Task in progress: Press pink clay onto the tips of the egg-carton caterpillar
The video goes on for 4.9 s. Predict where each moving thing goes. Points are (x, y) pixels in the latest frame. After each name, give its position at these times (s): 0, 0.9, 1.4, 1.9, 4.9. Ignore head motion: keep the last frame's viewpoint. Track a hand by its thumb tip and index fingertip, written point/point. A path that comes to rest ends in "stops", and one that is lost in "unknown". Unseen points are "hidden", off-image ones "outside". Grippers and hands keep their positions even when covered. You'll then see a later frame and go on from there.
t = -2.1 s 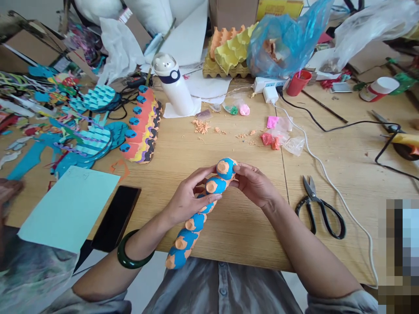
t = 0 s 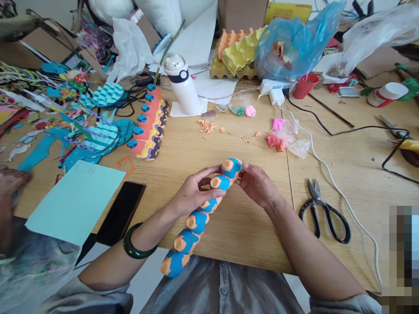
blue and orange egg-carton caterpillar: (204, 212) (205, 213) (206, 211) (203, 203) (213, 196)
left hand: (227, 192)/(226, 167) (229, 187)/(226, 167) (228, 185)/(225, 165) (222, 174)/(221, 159) unknown
right hand: (239, 163)/(233, 168) (233, 168)/(231, 169) (231, 170)/(231, 169) (240, 157)/(236, 160) (217, 166)/(221, 171)

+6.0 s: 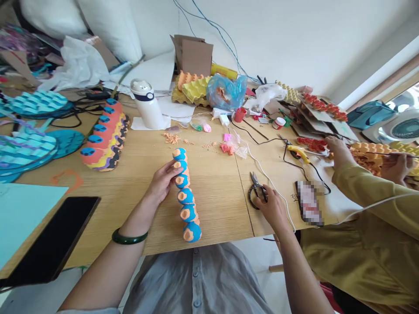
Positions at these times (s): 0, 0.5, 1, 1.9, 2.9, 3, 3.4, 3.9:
blue and orange egg-carton caterpillar: (185, 192) (183, 189) (191, 185) (205, 177) (199, 171) (197, 172) (201, 172) (202, 171)
black-handled scissors: (257, 190) (242, 182) (244, 183) (242, 174) (245, 176) (243, 168) (216, 164) (217, 168)
right hand: (259, 197)/(262, 187) (241, 186)/(242, 178) (248, 186)/(248, 180) (206, 165)/(206, 171) (246, 180)/(250, 174) (241, 173)/(241, 171) (215, 177)/(214, 163) (221, 175)/(213, 166)

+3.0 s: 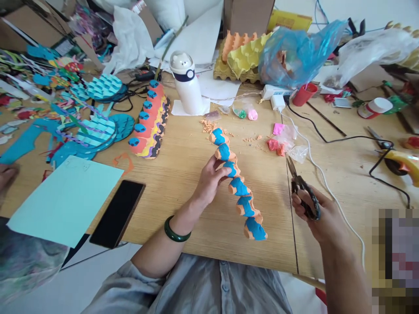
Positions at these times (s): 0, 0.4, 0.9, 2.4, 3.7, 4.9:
blue and orange egg-carton caterpillar: (234, 181) (239, 181) (240, 182) (231, 176) (235, 186) (243, 189)
black-handled scissors: (301, 188) (262, 178) (261, 183) (269, 164) (312, 208) (312, 208)
left hand: (233, 167)/(230, 158) (235, 166)/(231, 157) (238, 168)/(232, 154) (230, 161)/(222, 149) (239, 170)/(227, 147) (234, 162)/(234, 164)
right hand: (295, 191)/(292, 184) (256, 189)/(256, 170) (263, 187)/(255, 174) (267, 169)/(266, 160) (256, 178)/(250, 182) (247, 171)/(243, 175)

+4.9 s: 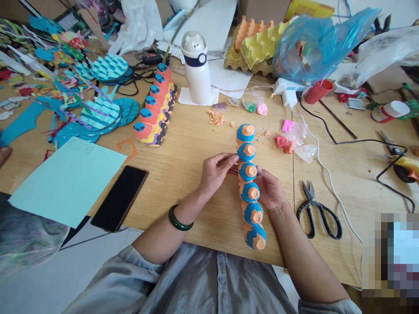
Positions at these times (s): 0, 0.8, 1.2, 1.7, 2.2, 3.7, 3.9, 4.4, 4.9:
blue and orange egg-carton caterpillar: (249, 183) (250, 175) (248, 179) (250, 177) (255, 176) (196, 141) (188, 146) (154, 160) (178, 174)
left hand: (242, 154)/(241, 157) (240, 159)/(243, 157) (251, 171)/(255, 165) (238, 158)/(238, 160) (248, 162)/(249, 161) (191, 128)/(207, 130) (181, 125)/(205, 131) (145, 138)/(177, 147) (184, 159)/(199, 154)
right hand: (254, 165)/(248, 170) (259, 161)/(257, 168) (257, 165)/(257, 171) (259, 162)/(257, 171) (264, 160)/(260, 164) (216, 236)/(202, 215) (215, 232)/(199, 214) (206, 177)/(198, 158) (222, 149)/(220, 130)

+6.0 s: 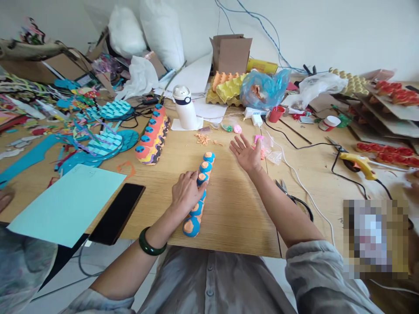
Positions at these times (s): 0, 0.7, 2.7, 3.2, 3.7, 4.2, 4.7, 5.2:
blue and orange egg-carton caterpillar: (200, 190) (202, 187) (202, 187) (201, 190) (175, 178) (220, 177) (240, 174) (236, 177)
left hand: (204, 181)/(199, 173) (301, 211)/(300, 190) outside (208, 183)/(196, 161) (187, 167)/(182, 160) (225, 173)/(218, 157) (233, 164)/(233, 157) (236, 166)/(237, 163)
right hand: (258, 137)/(241, 135) (347, 221)/(310, 196) unknown

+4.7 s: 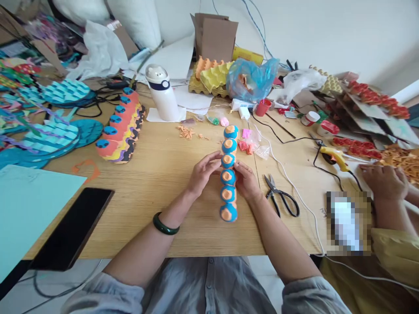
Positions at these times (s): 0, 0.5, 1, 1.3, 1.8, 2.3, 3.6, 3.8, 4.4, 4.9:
blue and orange egg-carton caterpillar: (228, 170) (224, 174) (225, 174) (226, 175) (228, 178) (228, 183) (212, 197) (212, 195) (213, 195) (215, 197)
left hand: (222, 160)/(221, 152) (225, 162)/(225, 159) (226, 163)/(225, 159) (227, 164)/(225, 159) (221, 160)/(223, 165) (213, 154)/(216, 158) (206, 160)/(208, 159) (200, 162)/(203, 160) (214, 162)/(209, 148) (214, 163)/(209, 148)
right hand: (233, 163)/(230, 164) (232, 162)/(227, 165) (233, 161)/(230, 166) (234, 160)/(228, 166) (232, 161)/(229, 167) (227, 165)/(225, 170) (214, 175)/(212, 172) (216, 174)/(215, 172) (225, 165)/(224, 165) (253, 142)/(249, 140)

